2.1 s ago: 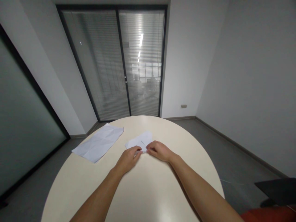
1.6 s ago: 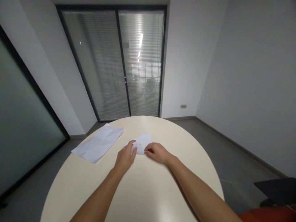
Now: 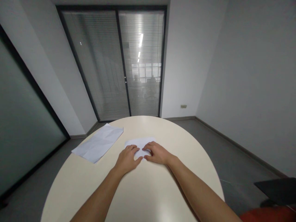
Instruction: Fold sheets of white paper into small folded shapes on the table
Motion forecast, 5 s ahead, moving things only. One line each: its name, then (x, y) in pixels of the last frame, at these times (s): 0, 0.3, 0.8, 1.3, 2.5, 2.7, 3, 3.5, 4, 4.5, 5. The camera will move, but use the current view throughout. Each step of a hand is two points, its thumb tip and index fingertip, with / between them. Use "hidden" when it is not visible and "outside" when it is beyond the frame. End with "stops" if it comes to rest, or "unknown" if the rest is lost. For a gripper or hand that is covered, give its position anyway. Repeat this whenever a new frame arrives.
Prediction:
small folded white paper: (140, 147) (140, 147) (140, 147) (141, 150) (142, 151) (142, 150) (142, 151) (141, 154) (141, 157) (142, 152) (142, 151)
left hand: (141, 156)/(140, 149) (141, 157)/(140, 149) (142, 157)/(140, 148) (140, 156)/(140, 148) (138, 158)/(144, 152) (138, 158)/(144, 154) (134, 157)/(141, 155) (138, 155)/(140, 149) (140, 157)/(144, 152) (141, 158)/(142, 153) (141, 160)/(143, 153)
right hand: (145, 157)/(142, 150) (145, 157)/(142, 149) (145, 156)/(142, 147) (147, 154)/(143, 149) (147, 155)/(143, 148) (147, 156)/(144, 148) (147, 154)/(144, 151) (145, 158)/(144, 160) (144, 158)/(142, 149) (145, 161)/(143, 147) (144, 160)/(143, 152)

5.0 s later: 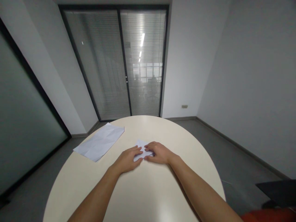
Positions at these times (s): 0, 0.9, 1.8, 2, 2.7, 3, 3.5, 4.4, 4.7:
left hand: (142, 159)/(144, 153) (138, 151)/(139, 152) (136, 151)/(135, 150) (135, 151)/(134, 152) (133, 151)/(131, 149) (133, 150)/(132, 149) (133, 149)/(136, 143) (143, 156)/(141, 147) (145, 155)/(145, 149)
right hand: (145, 159)/(144, 152) (148, 149)/(147, 150) (150, 147)/(145, 145) (150, 147)/(146, 145) (156, 145)/(151, 142) (147, 147)/(142, 144) (142, 159)/(141, 146) (147, 152)/(146, 143) (147, 154)/(145, 144)

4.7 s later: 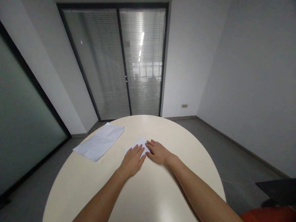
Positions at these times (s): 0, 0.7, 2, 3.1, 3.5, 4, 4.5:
small folded white paper: (142, 148) (141, 147) (144, 160) (143, 148) (143, 145) stops
left hand: (145, 155)/(145, 149) (143, 154)/(142, 146) (140, 155)/(143, 155) (142, 157)/(145, 153) (140, 152)/(142, 152) (135, 146)/(136, 148) (133, 145)/(133, 143)
right hand: (146, 153)/(145, 144) (145, 154)/(142, 151) (151, 148)/(146, 146) (151, 151)/(145, 148) (149, 148)/(148, 148) (151, 145)/(149, 144) (153, 141)/(152, 139)

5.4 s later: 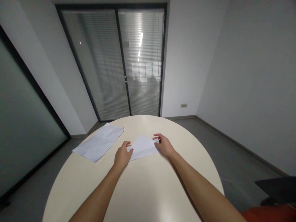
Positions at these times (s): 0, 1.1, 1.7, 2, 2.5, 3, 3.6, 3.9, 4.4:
left hand: (131, 149)/(130, 144) (138, 152)/(142, 151) (141, 154)/(145, 150) (140, 153)/(144, 148) (136, 151)/(137, 147) (131, 150)/(131, 147) (131, 151)/(128, 151) (130, 151)/(129, 150) (131, 152)/(132, 148)
right hand: (156, 144)/(154, 136) (145, 154)/(141, 151) (146, 151)/(145, 142) (146, 153)/(142, 144) (148, 149)/(146, 142) (152, 145)/(153, 143) (153, 144)/(154, 144) (153, 145)/(155, 144) (157, 146)/(156, 143)

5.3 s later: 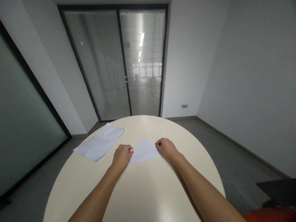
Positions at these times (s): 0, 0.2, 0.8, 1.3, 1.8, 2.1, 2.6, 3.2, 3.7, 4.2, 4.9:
small folded white paper: (144, 152) (144, 152) (143, 151) (144, 150) (145, 148) (145, 148) stops
left hand: (132, 151)/(133, 151) (132, 151)/(133, 152) (132, 150)/(133, 153) (135, 151)/(134, 153) (143, 156)/(139, 154) (141, 156)/(139, 154) (142, 155)/(141, 153) (140, 154)/(138, 152) (136, 153)/(137, 151) (134, 150)/(136, 150) (134, 151)/(136, 147)
right hand: (158, 146)/(155, 146) (158, 146)/(156, 147) (154, 149)/(156, 151) (153, 147)/(154, 149) (154, 146)/(153, 147) (154, 145)/(153, 145) (154, 146)/(153, 147) (150, 152)/(150, 150) (151, 153)/(149, 141) (152, 149)/(150, 139) (156, 145)/(152, 138)

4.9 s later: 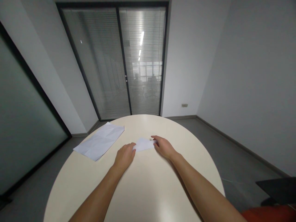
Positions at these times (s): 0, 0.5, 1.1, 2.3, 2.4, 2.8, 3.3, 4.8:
small folded white paper: (143, 145) (143, 145) (143, 144) (142, 146) (142, 146) (142, 150) (143, 151) (144, 145)
left hand: (134, 150)/(135, 146) (132, 150)/(135, 145) (135, 152)/(140, 151) (142, 152)/(142, 147) (141, 152)/(141, 146) (141, 153)/(140, 146) (139, 153)/(142, 147) (141, 152)/(144, 152)
right hand: (156, 144)/(151, 137) (156, 144)/(151, 138) (152, 144)/(148, 142) (151, 149)/(148, 147) (150, 151)/(147, 149) (148, 153)/(144, 152) (149, 149)/(146, 144) (146, 154)/(143, 150)

